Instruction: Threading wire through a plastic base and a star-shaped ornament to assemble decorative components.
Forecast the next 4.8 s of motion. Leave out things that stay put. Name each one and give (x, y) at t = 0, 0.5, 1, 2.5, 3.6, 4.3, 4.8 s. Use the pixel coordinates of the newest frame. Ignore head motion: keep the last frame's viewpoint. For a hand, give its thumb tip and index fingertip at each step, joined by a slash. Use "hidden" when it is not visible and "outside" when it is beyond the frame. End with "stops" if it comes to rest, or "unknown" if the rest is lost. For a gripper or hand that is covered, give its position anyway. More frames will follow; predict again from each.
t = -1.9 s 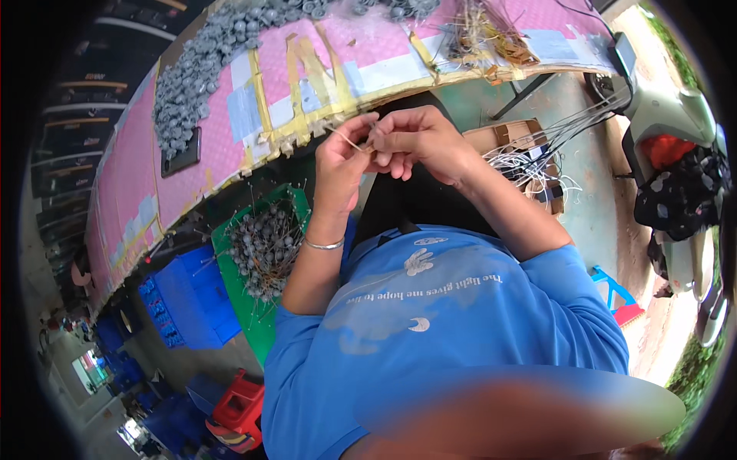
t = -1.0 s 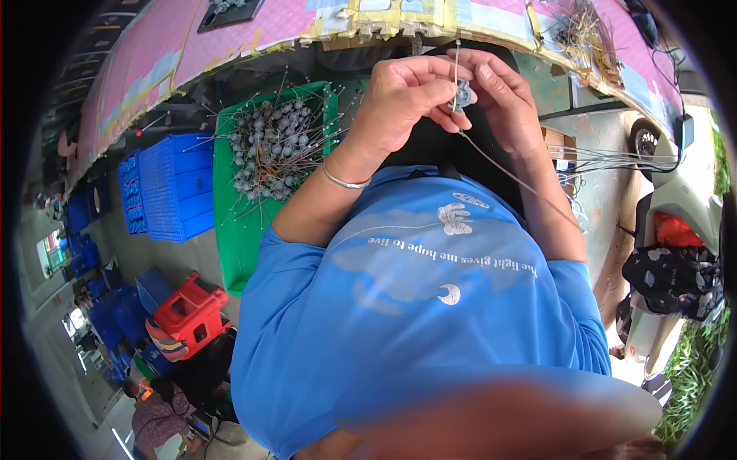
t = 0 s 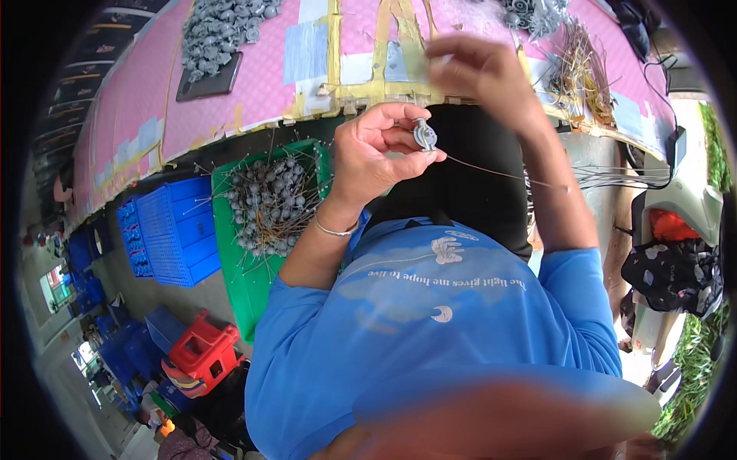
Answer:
grey plastic base: (425, 136) (431, 154) (422, 155) (463, 153) (337, 190) hidden hidden
thin wire with beaded ends: (478, 169) (474, 175) (456, 186) (465, 126) (368, 225) hidden hidden
grey plastic dome cap: hidden hidden (491, 22) (469, 149) (340, 186) hidden hidden
left hand: (429, 155)/(427, 115) (431, 173)/(432, 135) (428, 176)/(420, 138) (463, 179)/(463, 133) (339, 202)/(327, 189) (316, 13)/outside outside
right hand: (438, 68)/(432, 57) (487, 3)/outside (490, 23)/(497, 18) (480, 142)/(457, 128) (438, 158)/(429, 136) (568, 88)/(559, 83) (554, 88)/(535, 76)

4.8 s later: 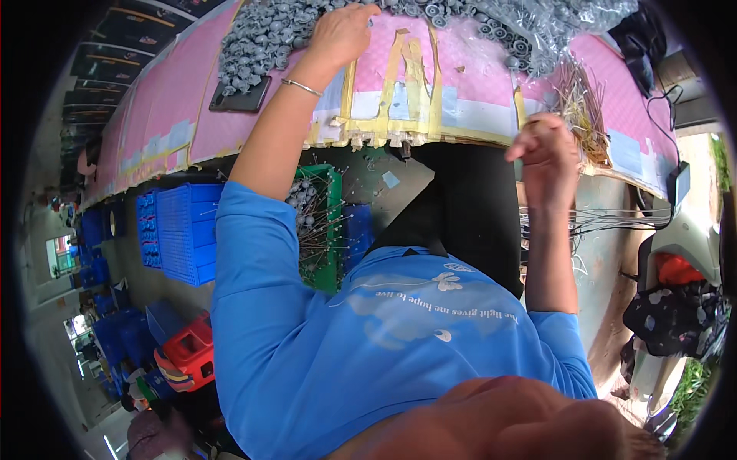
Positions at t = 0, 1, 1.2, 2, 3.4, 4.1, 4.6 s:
grey plastic base: hidden (438, 192) (434, 192) (455, 230) (462, 206) (455, 232) (459, 243)
thin wire with beaded ends: hidden (456, 211) (451, 218) (465, 254) (479, 229) (474, 255) (475, 267)
left hand: (368, 26)/(371, 16) (434, 198)/(445, 174) (423, 186)/(438, 173) (448, 217)/(460, 212) (462, 225)/(467, 195) (451, 250)/(460, 220) (459, 261)/(464, 230)
right hand: (546, 129)/(529, 118) (458, 217)/(453, 212) (459, 222)/(457, 215) (479, 193)/(464, 190) (503, 17)/(498, 2) (483, 27)/(485, 16) (476, 60)/(480, 49)

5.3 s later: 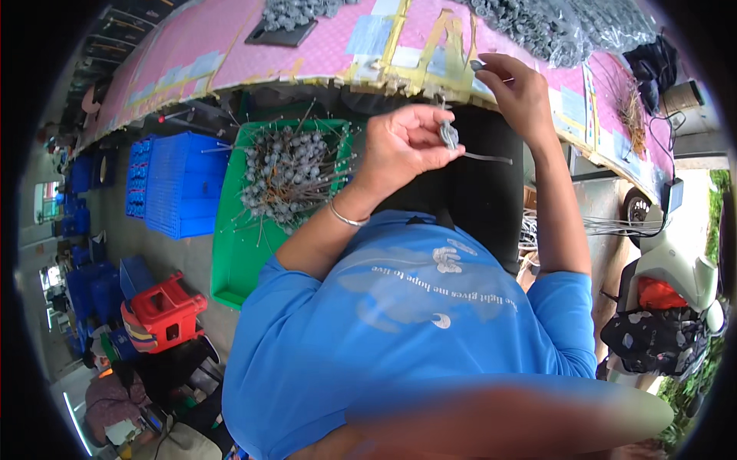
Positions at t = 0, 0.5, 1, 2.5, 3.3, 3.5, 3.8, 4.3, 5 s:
grey plastic base: (449, 135) (455, 142) (474, 145) (422, 158) hidden hidden hidden hidden hidden
thin wire with beaded ends: (472, 155) (478, 133) (484, 112) (410, 186) hidden hidden hidden hidden hidden
grey plastic dome cap: (477, 66) (467, 141) (479, 145) (424, 155) hidden hidden hidden hidden hidden
pile of grey plastic bases: (297, 10) (297, 10) hidden hidden outside outside outside outside outside
left hand: (452, 152)/(450, 118) (455, 158)/(459, 121) (467, 153)/(481, 124) (408, 163)/(413, 151) outside outside outside outside (410, 37)/(409, 20)
right hand: (487, 75)/(486, 61) (475, 150)/(473, 134) (490, 151)/(484, 137) (458, 148)/(446, 137) (441, 166)/(433, 160) (433, 168)/(425, 164) (433, 164)/(423, 161) (430, 163)/(420, 159) (577, 161)/(575, 154)

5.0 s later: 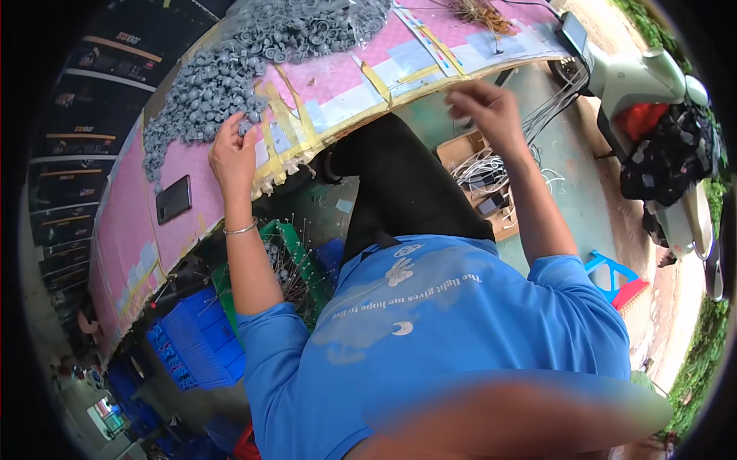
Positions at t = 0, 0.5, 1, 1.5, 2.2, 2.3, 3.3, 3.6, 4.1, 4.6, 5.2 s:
grey plastic base: (245, 125) (309, 181) (323, 178) (335, 181) (341, 192) (341, 193) (369, 191) (363, 185) (353, 181) (342, 191) (369, 197)
thin wire with beaded ends: hidden hidden (362, 159) (366, 193) (364, 203) (357, 205) (363, 180) (359, 166) (346, 159) (345, 199) hidden
left hand: (253, 131)/(241, 118) (313, 184)/(309, 169) (326, 183)/(321, 163) (329, 182)/(329, 164) (332, 194)/(334, 176) (330, 193)/(336, 176) (356, 185)/(367, 177) (352, 174)/(358, 171) (342, 174)/(345, 169) (350, 206)/(340, 175) (375, 212)/(369, 186)
right hand: (454, 98)/(449, 92) (412, 72)/(415, 66) (352, 179)/(353, 177) (363, 196)/(362, 193) (366, 206)/(364, 208) (365, 213)/(363, 217) (369, 154)/(361, 158) (363, 147)/(355, 151) (349, 154)/(344, 158) (330, 156)/(323, 145) (329, 35)/(326, 32)

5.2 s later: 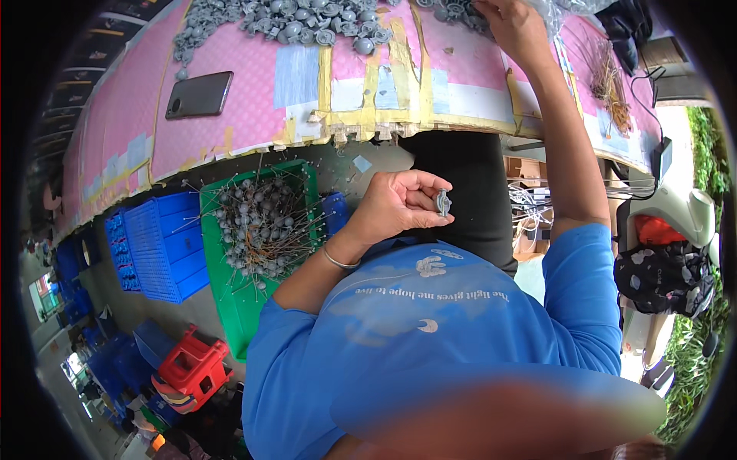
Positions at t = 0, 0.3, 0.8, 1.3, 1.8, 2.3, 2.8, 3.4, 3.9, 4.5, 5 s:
grey plastic base: (442, 202) (445, 211) (429, 185) (426, 186) (443, 183) (456, 172) (444, 216) (404, 235) hidden hidden hidden
thin wire with beaded ends: hidden hidden hidden hidden (436, 142) (468, 142) (471, 212) (424, 222) hidden hidden hidden
grey plastic dome cap: hidden (469, 40) (463, 49) (437, 186) (448, 181) (460, 169) (445, 213) (406, 232) hidden hidden hidden
left hand: (442, 222)/(446, 191) (445, 229)/(449, 199) (435, 204)/(425, 170) (430, 203)/(423, 165) (439, 198)/(444, 167) (458, 195)/(453, 155) (436, 229)/(430, 215) (395, 247)/(393, 236) (234, 231)/(215, 213) (353, 53)/(352, 43) (376, 126)/(377, 102)
right hand: (483, 14)/(479, 8) (467, 41)/(466, 33) (457, 62)/(458, 51) (450, 196)/(442, 178) (459, 185)/(448, 166) (471, 168)/(450, 155) (461, 216)/(454, 197) (440, 210)/(427, 208) (411, 189)/(398, 182) (566, 127)/(564, 117) (576, 123)/(577, 119)

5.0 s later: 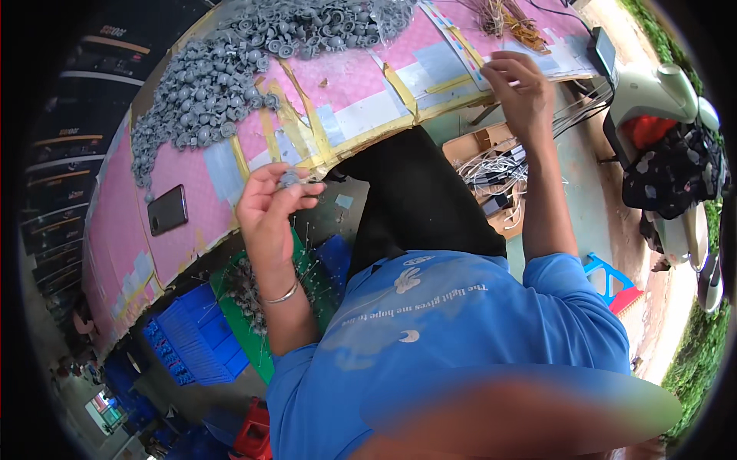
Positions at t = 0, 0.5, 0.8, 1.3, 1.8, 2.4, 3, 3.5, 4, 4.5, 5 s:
grey plastic base: (290, 179) (331, 194) (341, 199) (349, 202) (343, 208) (379, 235) (386, 227) (364, 222) (368, 217) (338, 208) (353, 223)
thin wire with beaded ends: hidden (355, 132) (370, 195) (366, 205) (355, 216) (367, 215) (379, 195) (389, 228) (403, 218) (371, 204) hidden
grey plastic dome cap: hidden hidden hidden hidden hidden hidden hidden hidden hidden (331, 123) (359, 220)
left hand: (293, 183)/(287, 163) (328, 199)/(327, 180) (337, 201)/(337, 182) (348, 208)/(345, 185) (331, 209)/(335, 191) (367, 231)/(374, 215) (380, 227)/(380, 209) (371, 236)/(362, 203) (378, 234)/(368, 202) (351, 220)/(330, 192) (367, 232)/(344, 208)
right hand: (484, 72)/(485, 67) (358, 178)/(354, 169) (369, 199)/(364, 194) (373, 209)/(364, 205) (373, 231)/(367, 219) (371, 197)/(356, 188) (379, 191)/(373, 196) (355, 175)/(349, 174) (336, 42)/(350, 42) (343, 124)/(335, 110) (373, 223)/(358, 212)

